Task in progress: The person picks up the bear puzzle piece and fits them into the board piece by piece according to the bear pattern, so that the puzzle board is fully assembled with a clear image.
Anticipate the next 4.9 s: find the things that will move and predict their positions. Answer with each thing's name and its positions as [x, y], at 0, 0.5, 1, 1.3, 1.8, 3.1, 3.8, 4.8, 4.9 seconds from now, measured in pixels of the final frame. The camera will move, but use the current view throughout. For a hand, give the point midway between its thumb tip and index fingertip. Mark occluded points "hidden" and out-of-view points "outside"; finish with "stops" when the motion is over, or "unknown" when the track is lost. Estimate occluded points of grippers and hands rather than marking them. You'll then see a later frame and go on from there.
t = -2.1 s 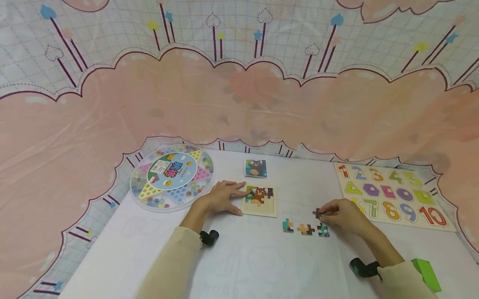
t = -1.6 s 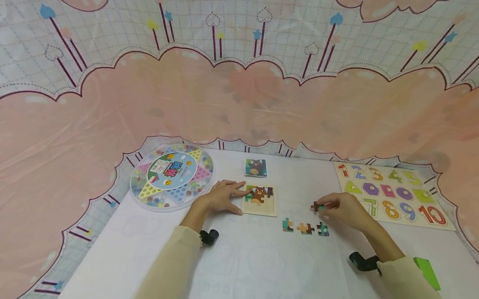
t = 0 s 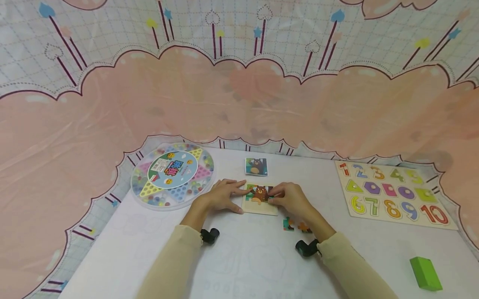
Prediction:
teal and cream corner puzzle piece: [287, 224] [287, 224] [287, 224] [287, 224] [287, 224] [287, 225] [288, 225] [281, 210] [278, 208]
right hand: [263, 198] [264, 200] [265, 200] [265, 200] [265, 200] [283, 227] [282, 227] [276, 211] [274, 210]

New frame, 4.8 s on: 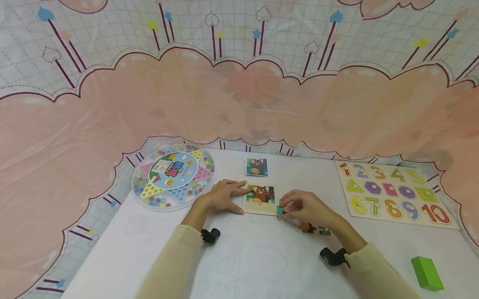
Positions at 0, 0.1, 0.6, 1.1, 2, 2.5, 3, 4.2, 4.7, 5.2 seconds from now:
teal and cream corner puzzle piece: [281, 210] [278, 208] [261, 205] [253, 204] stops
right hand: [277, 212] [274, 210] [256, 205] [247, 205] [244, 205] [244, 206] [244, 205] [245, 205] [261, 195] [293, 211]

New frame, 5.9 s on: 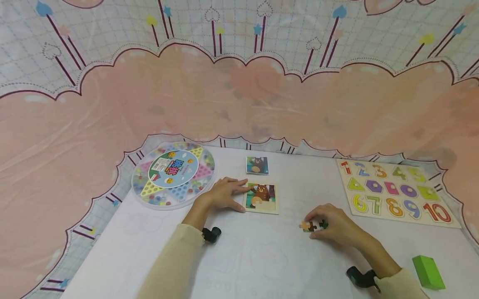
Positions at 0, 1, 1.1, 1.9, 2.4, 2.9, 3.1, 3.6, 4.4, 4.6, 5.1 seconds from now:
tan and brown puzzle piece: [308, 226] [302, 218] [300, 216] [270, 201] [260, 203] stops
right hand: [301, 228] [298, 221] [296, 218] [267, 203] [255, 205] [255, 207] [255, 207] [256, 206] [263, 205] [277, 203] [307, 207]

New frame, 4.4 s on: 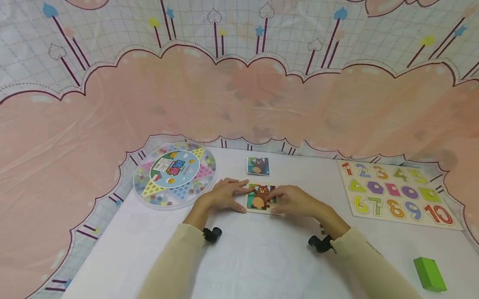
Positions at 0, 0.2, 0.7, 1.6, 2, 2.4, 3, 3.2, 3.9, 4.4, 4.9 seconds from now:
dark green corner puzzle piece: [324, 229] [324, 229] [324, 229] [325, 227] [325, 226] [323, 225] [301, 212] [290, 208] [273, 204] stops
right hand: [264, 205] [278, 203] [308, 207] [316, 226] [317, 227] [315, 225] [293, 214] [284, 210] [266, 207] stops

